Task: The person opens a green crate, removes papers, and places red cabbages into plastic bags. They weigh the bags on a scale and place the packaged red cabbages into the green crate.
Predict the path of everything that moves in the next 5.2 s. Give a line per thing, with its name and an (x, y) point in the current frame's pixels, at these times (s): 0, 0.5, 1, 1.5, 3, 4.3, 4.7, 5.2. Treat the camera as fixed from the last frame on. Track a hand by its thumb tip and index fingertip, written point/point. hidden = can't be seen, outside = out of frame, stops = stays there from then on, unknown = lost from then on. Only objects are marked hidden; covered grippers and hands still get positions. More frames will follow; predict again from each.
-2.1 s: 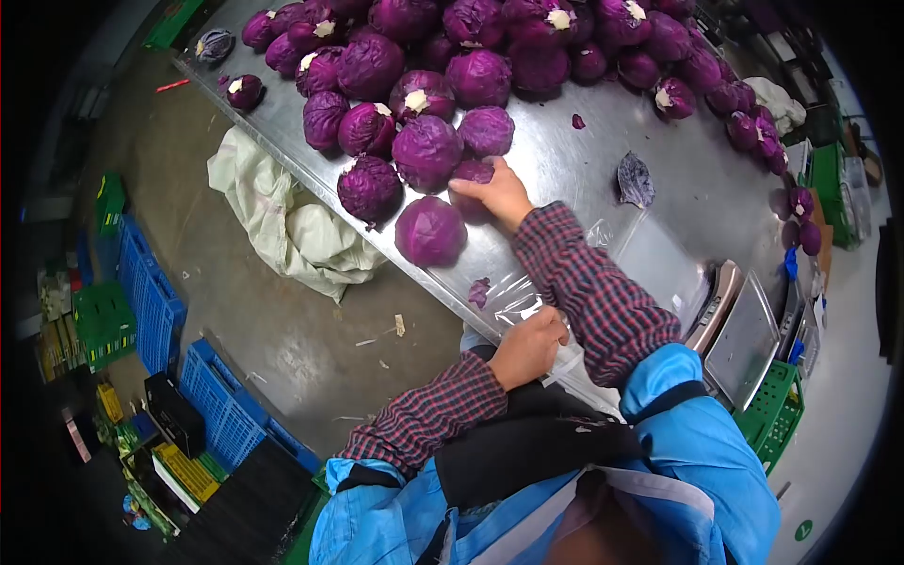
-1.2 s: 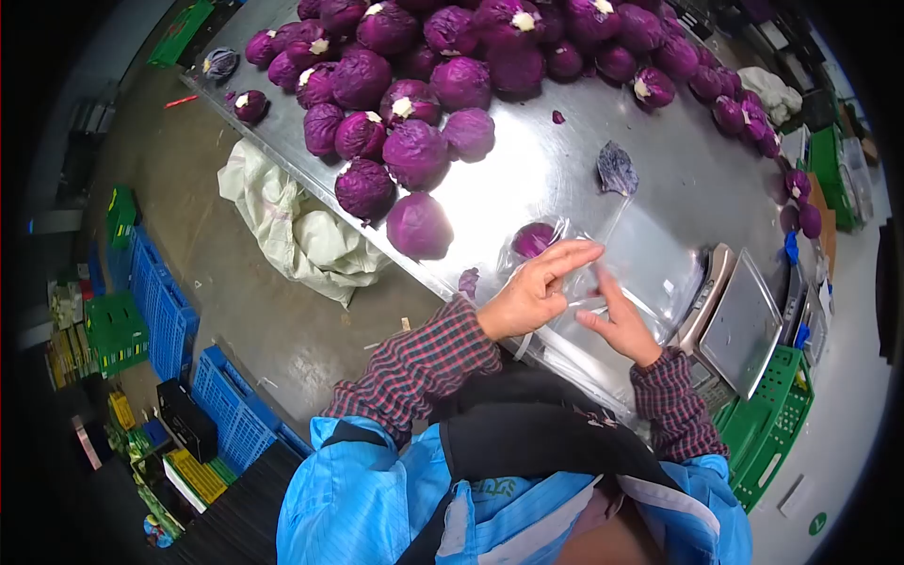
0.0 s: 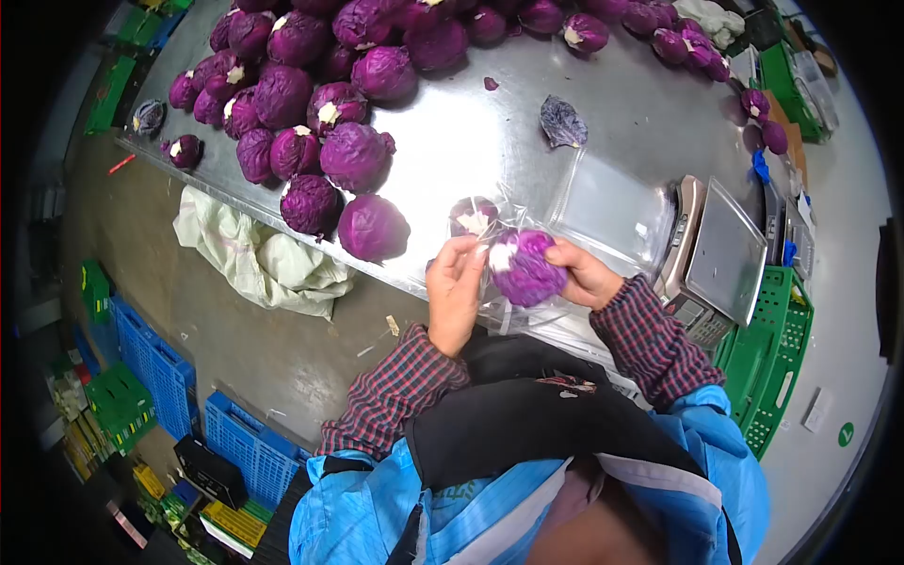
small crinkled red cabbage: (528, 267) (460, 238) (529, 269) (519, 111) (494, 155) stops
smooth red cabbage: hidden hidden hidden hidden (721, 181) (724, 253) (552, 305) (472, 279)
clear plastic bag: (501, 254) (475, 248) (528, 243) (531, 238) (518, 277) (512, 263) (517, 273) (492, 276)
left hand: (483, 249)/(484, 244) (505, 292)/(504, 283) (493, 245)/(493, 242) (475, 228)/(476, 225) (520, 267)/(509, 242) (543, 328)/(525, 298) (539, 340)/(520, 315) (484, 344)/(472, 332)
right hand: (542, 268)/(507, 240) (444, 262)/(465, 205) (523, 293)/(518, 231) (515, 109)/(515, 84) (772, 227)/(757, 176) (754, 264)/(747, 246) (613, 340)/(563, 288) (528, 254)/(533, 218)

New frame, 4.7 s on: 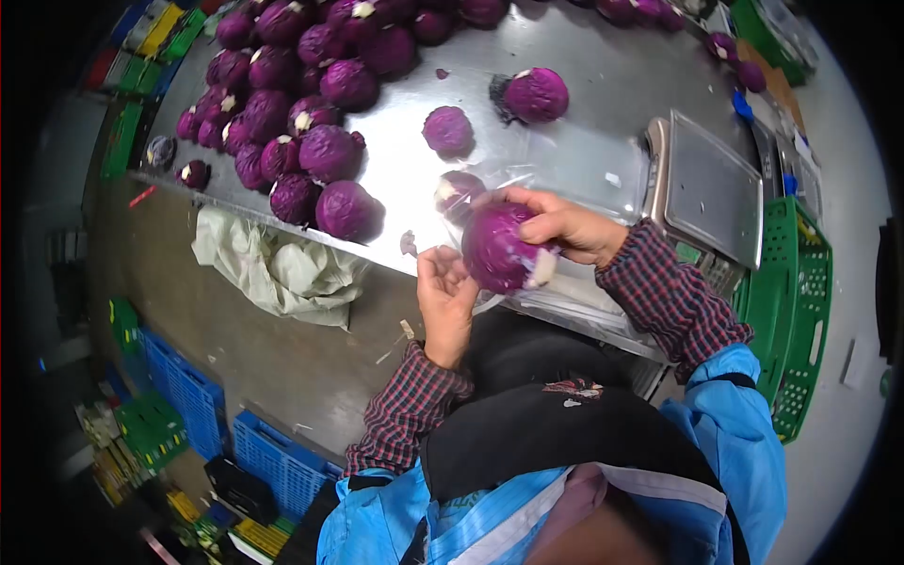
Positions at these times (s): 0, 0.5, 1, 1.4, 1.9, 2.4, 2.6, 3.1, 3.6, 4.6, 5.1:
small red cabbage with white stem: (459, 195) (459, 195) (510, 187) (509, 203) (511, 205) (514, 196) (514, 196) (516, 201) (536, 203) (769, 407) (781, 398)
smooth red cabbage: (506, 247) (432, 239) (464, 202) (464, 210) (467, 215) (466, 214) (466, 214) (469, 209) (477, 213) (774, 374) (785, 373)
clear plastic bag: (473, 226) (450, 233) (495, 242) (492, 241) (489, 239) (487, 236) (482, 236) (503, 215) (506, 209) (767, 388) (776, 386)
left hand: (483, 273)/(457, 248) (431, 285)/(416, 272) (427, 293)/(420, 276) (459, 309)/(463, 311) (462, 312)/(459, 310) (433, 310)/(417, 287) (455, 281)/(451, 275) (487, 252)/(498, 194) (484, 198)/(493, 177) (780, 384)/(770, 377) (810, 345)/(808, 337)
right hand: (525, 234)/(480, 204) (447, 184)/(442, 149) (531, 204)/(535, 201) (476, 320)/(465, 293) (475, 364)/(477, 352) (670, 338)/(669, 311) (564, 255)/(545, 223) (554, 196)/(550, 210) (551, 153)/(539, 173) (779, 400)/(766, 405) (795, 379)/(799, 375)

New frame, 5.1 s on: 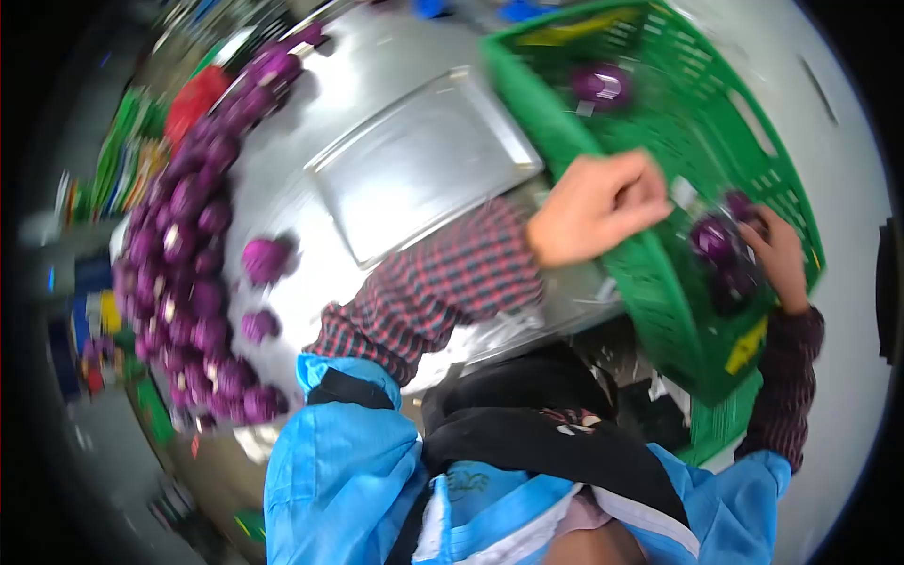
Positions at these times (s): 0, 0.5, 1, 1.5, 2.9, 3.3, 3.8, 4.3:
dark wrinkled red cabbage: (244, 411) (244, 411) (244, 411) (244, 411) (247, 405) (232, 430) (308, 348) (307, 328)
clear plastic bag: hidden (354, 338) (345, 338) (278, 358) hidden (278, 409) (245, 348) (229, 327)
left hand: (657, 219)/(646, 207) (350, 361)/(344, 355) (355, 352)/(350, 348) (290, 382)/(291, 379) (294, 413)/(283, 402) (272, 399)/(266, 389) (273, 390)/(246, 354) (249, 368)/(231, 326)
right hand: (742, 230)/(750, 214) (353, 333)/(340, 312) (339, 405)/(336, 388) (300, 381)/(300, 360) (249, 425)/(234, 425) (202, 446)/(206, 428) (264, 359)/(280, 315) (229, 301)/(243, 293)

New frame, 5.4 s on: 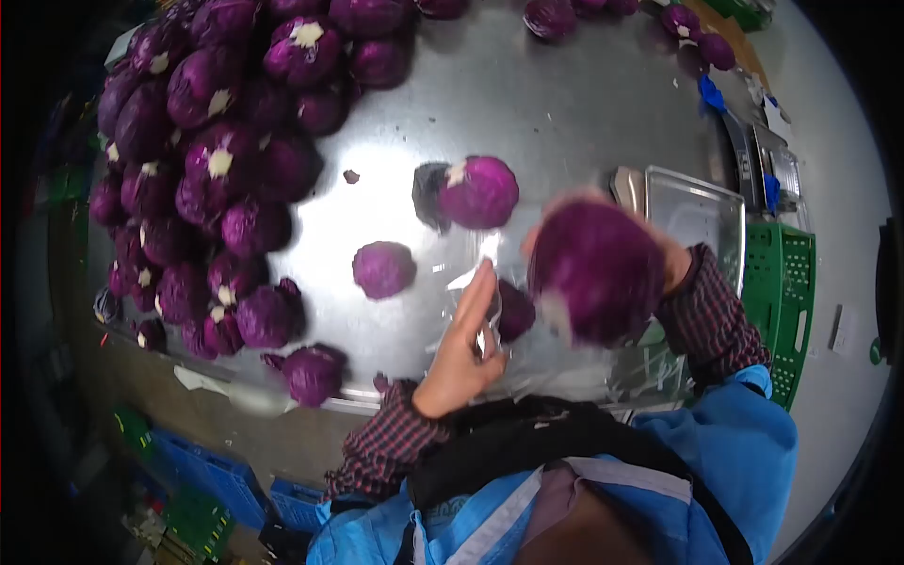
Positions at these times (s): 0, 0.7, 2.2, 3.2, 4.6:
dark wrinkled red cabbage: (510, 311) (510, 311) (464, 305) (533, 399) (670, 264)
round red cabbage: (595, 273) (458, 422) (465, 414) (466, 458) (692, 325)
clear plastic bag: (494, 304) (478, 410) (474, 405) (492, 444) (700, 314)
left hand: (495, 360)/(493, 273) (433, 435)/(430, 391) (476, 427)/(485, 424) (397, 442)/(407, 436) (697, 316)/(675, 285)
right hand: (621, 239)/(555, 205) (495, 343)/(493, 323) (505, 495)/(511, 485) (546, 404)/(538, 400) (729, 317)/(715, 281)

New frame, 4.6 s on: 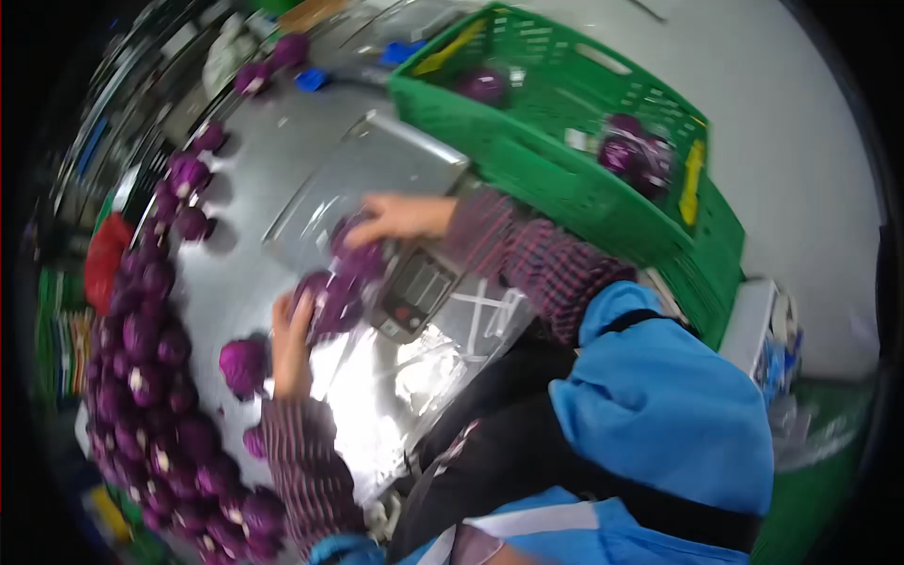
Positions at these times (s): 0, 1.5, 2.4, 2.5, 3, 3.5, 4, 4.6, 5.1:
bright red cabbage with white stem: (243, 364) (243, 364) (243, 364) (243, 364) (243, 364) (243, 364) (243, 364) (244, 365) (278, 458)
dark wrinkled red cabbage: (359, 244) (646, 197) hidden hidden hidden hidden hidden hidden hidden
round red cabbage: (328, 302) (608, 180) hidden hidden hidden hidden hidden hidden hidden
clear plastic bag: (343, 275) (626, 187) hidden hidden hidden hidden hidden hidden hidden
clear plastic bag: hidden hidden (337, 403) (327, 415) (285, 458) (266, 473) (286, 476) (240, 357) (282, 459)
left hand: (307, 302)/(306, 293) (442, 283)/(438, 271) (357, 431)/(341, 434) (352, 447)/(334, 444) (286, 485)/(282, 488) (253, 486)/(243, 483) (256, 473)/(261, 468) (219, 382)/(225, 381) (240, 471)/(243, 475)
right hand: (350, 246)/(346, 228) (642, 171)/(639, 174) (395, 441)/(403, 426) (351, 443)/(364, 437) (221, 379)/(225, 365) (333, 422)/(296, 412) (257, 434)/(250, 424) (243, 327)/(246, 328) (299, 462)/(290, 456)

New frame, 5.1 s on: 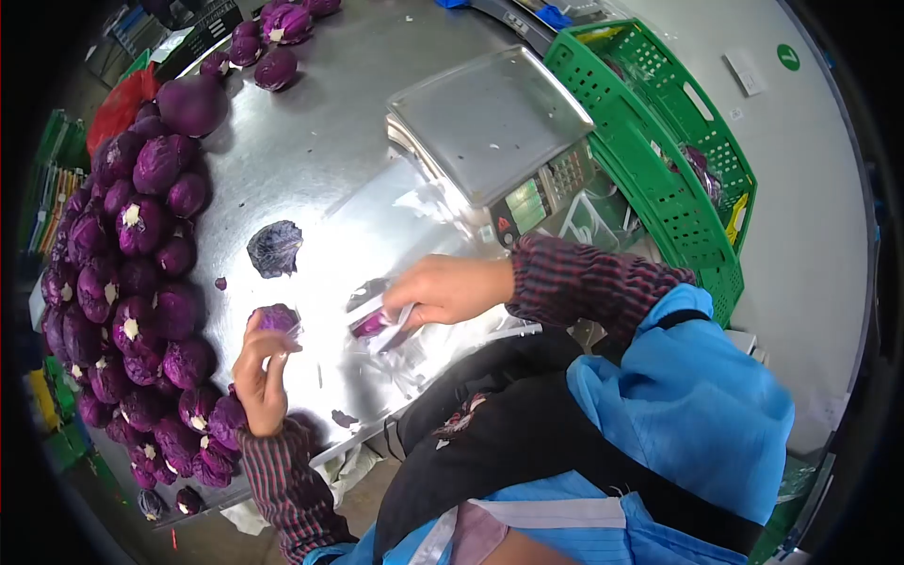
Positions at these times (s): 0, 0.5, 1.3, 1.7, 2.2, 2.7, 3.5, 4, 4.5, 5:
bright red cabbage with white stem: (376, 326) (420, 350) (385, 381) (381, 373) (387, 340) (403, 323) (467, 184) (484, 107) (484, 107) (485, 99)
clear plastic bag: (370, 332) (432, 356) (407, 373) (398, 372) (403, 330) (410, 324) (461, 176) (479, 112) (479, 112) (478, 99)
left hand: (281, 345)/(284, 352) (439, 389)/(432, 391) (415, 406)/(405, 411) (447, 426)/(440, 436) (429, 383)/(392, 388) (388, 375)/(344, 373) (430, 179)/(443, 172) (450, 97)/(424, 115) (436, 139)/(403, 152) (488, 92)/(481, 96)
right hand: (406, 335)/(392, 326) (493, 374)/(471, 355) (588, 346)/(595, 313) (483, 271)/(455, 254) (383, 291)/(375, 292) (436, 267)/(440, 277) (488, 153)/(464, 137) (545, 74)/(531, 84) (640, 76)/(620, 71) (508, 76)/(490, 65)

